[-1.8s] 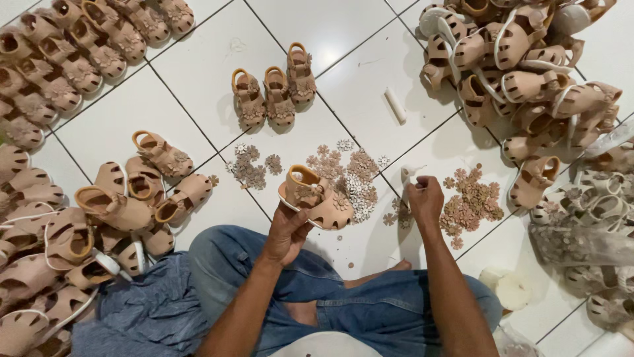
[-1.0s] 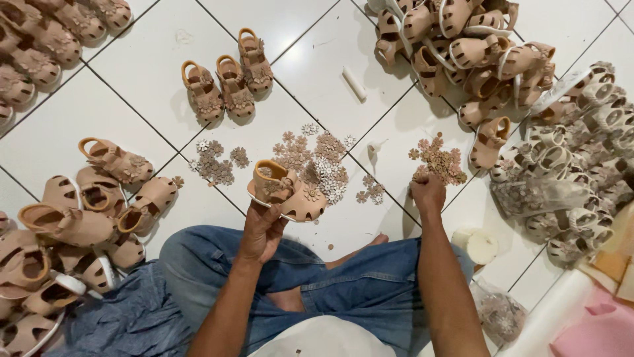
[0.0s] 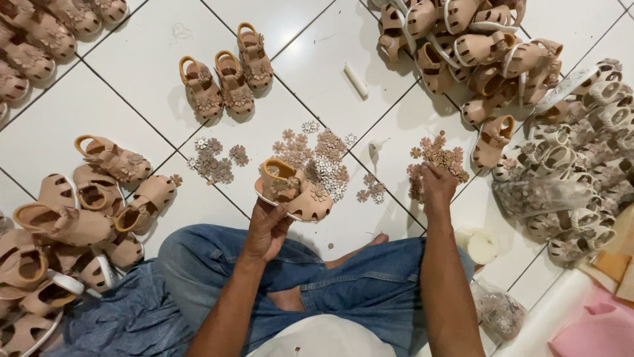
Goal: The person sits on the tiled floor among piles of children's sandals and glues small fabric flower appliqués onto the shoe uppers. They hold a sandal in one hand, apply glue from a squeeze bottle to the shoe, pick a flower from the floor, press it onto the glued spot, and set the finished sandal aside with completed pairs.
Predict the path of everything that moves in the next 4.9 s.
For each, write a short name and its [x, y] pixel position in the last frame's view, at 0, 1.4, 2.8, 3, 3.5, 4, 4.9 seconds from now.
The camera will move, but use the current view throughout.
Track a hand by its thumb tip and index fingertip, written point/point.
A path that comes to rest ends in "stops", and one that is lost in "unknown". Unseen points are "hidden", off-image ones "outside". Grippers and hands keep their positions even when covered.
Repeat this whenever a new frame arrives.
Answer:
tan child's sandal: [294, 192] [295, 194] [295, 206] [296, 207] [297, 207] [298, 208] [312, 215]
left hand: [282, 205]/[282, 183] [284, 207]/[281, 184] [293, 226]/[283, 189] [294, 228]/[286, 190] [295, 228]/[286, 189] [297, 227]/[289, 189] [287, 202]/[319, 205]
right hand: [424, 166]/[425, 161] [390, 162]/[394, 162] [328, 228]/[332, 228] [328, 229]/[333, 231] [328, 226]/[332, 228] [329, 225]/[334, 229] [317, 234]/[321, 209]

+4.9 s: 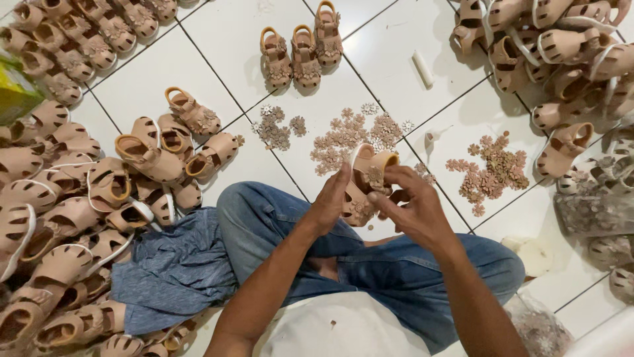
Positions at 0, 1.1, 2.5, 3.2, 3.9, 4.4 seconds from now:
tan child's sandal: [366, 183] [369, 199] [355, 185] [357, 185] [365, 156] [368, 52]
left hand: [344, 167]/[372, 178] [361, 182]/[372, 187] [328, 166]/[366, 166] [333, 174]/[353, 166] [328, 173]/[344, 168] [328, 178]/[339, 172]
right hand: [371, 198]/[376, 178] [355, 221]/[359, 218] [378, 225]/[379, 201] [379, 207]/[385, 187] [365, 155]/[369, 143] [376, 183]/[379, 174]

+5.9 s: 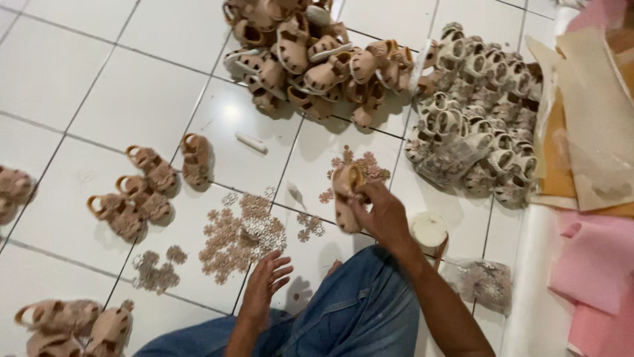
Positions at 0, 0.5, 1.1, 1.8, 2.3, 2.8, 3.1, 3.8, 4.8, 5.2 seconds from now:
tan child's sandal: [348, 197] [240, 327] [221, 349] outside outside outside outside outside [211, 299] [211, 307]
white glue squeeze bottle: [295, 192] [295, 192] [295, 192] [295, 192] [295, 192] [295, 192] [295, 192] [295, 192] [298, 193] [307, 276]
left hand: [268, 262]/[279, 254] [227, 293]/[268, 284] [210, 309]/[244, 289] [201, 297]/[233, 283] [197, 299]/[237, 297] [207, 304]/[249, 307] [222, 297]/[261, 298] [250, 292]/[280, 294] [200, 283]/[233, 264] [198, 288]/[230, 267]
right hand: [352, 202]/[357, 191] [275, 289]/[264, 266] [263, 312]/[253, 297] [266, 323]/[269, 314] [271, 336]/[272, 323] [267, 337]/[274, 321] [265, 334]/[263, 320] [265, 356]/[263, 348] [293, 200]/[298, 189] [308, 282]/[303, 269]

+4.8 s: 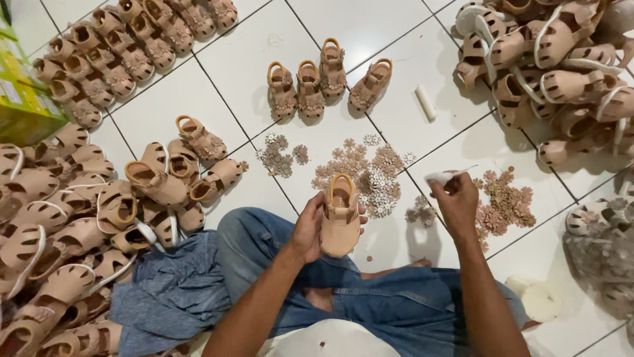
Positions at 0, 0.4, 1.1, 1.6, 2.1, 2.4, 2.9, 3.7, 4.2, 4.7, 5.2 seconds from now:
tan child's sandal: [340, 216] [344, 218] [343, 212] [344, 213] [346, 213] [349, 212] [348, 213] [346, 211] [326, 206] [316, 202] [320, 208]
white glue squeeze bottle: [441, 178] [423, 266] [383, 308] [380, 305] [382, 302] [387, 302] [388, 300] [398, 286] [442, 174] [438, 172] [433, 173]
left hand: [321, 193]/[354, 198] [321, 197]/[355, 199] [315, 196]/[347, 192] [316, 198]/[347, 192] [318, 198]/[348, 193] [322, 198]/[352, 195] [321, 198]/[354, 198] [318, 197]/[351, 197] [301, 192]/[334, 194] [291, 188]/[324, 192] [297, 194]/[325, 195]
right hand: [432, 181]/[443, 175] [427, 266]/[425, 251] [397, 298]/[407, 284] [394, 294]/[402, 281] [398, 294]/[406, 283] [400, 295]/[409, 282] [402, 294]/[409, 281] [408, 288]/[415, 272] [437, 177]/[446, 177] [429, 185]/[439, 183] [395, 197]/[401, 197]

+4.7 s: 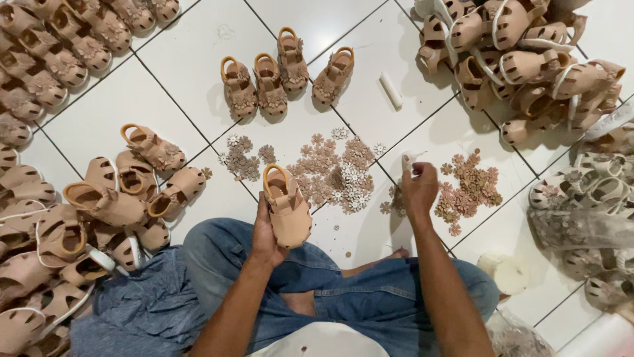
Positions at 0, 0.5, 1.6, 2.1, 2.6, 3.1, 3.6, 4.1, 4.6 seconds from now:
tan child's sandal: [287, 206] [292, 211] [320, 215] [322, 219] [324, 218] [329, 234] [340, 251] stops
tan fabric flower appliqué: hidden hidden [332, 257] [326, 251] [327, 249] [331, 260] [333, 269] [335, 277] [334, 279]
left hand: [260, 194]/[295, 194] [266, 200]/[297, 197] [291, 203]/[322, 198] [292, 206]/[324, 198] [293, 205]/[323, 198] [308, 209]/[343, 212] [324, 219]/[354, 227] stops
right hand: [401, 173]/[410, 170] [368, 189]/[374, 188] [339, 261]/[339, 258] [335, 253]/[339, 252] [336, 251]/[338, 252] [344, 261]/[343, 242] [327, 279]/[331, 275] [340, 285]/[341, 282] [338, 288]/[342, 282]

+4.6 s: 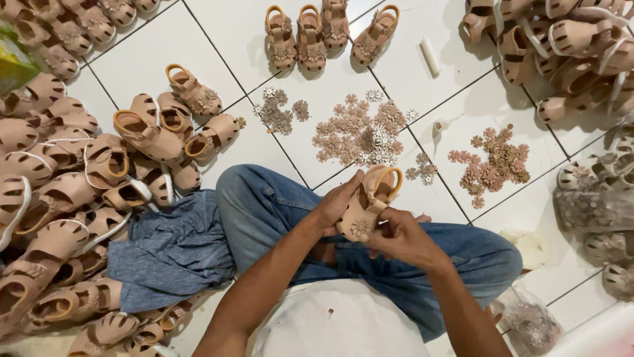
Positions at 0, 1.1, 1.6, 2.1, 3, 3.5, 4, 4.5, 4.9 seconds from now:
tan child's sandal: [369, 203] [353, 172] [352, 166] [353, 162] [363, 180] [365, 183] stops
white glue squeeze bottle: [438, 129] [438, 129] [438, 129] [439, 132] [416, 203] stops
tan fabric flower appliqué: [360, 228] hidden [351, 184] [348, 183] [346, 204] stops
left hand: [359, 173]/[383, 185] [327, 160]/[345, 161] [330, 148]/[366, 159] [334, 144]/[365, 153] [350, 168]/[368, 167] [353, 171]/[370, 170] stops
right hand: [364, 236]/[367, 232] [361, 199]/[367, 184] [432, 144]/[459, 134] [430, 136]/[440, 136] [419, 209]/[428, 192] stops

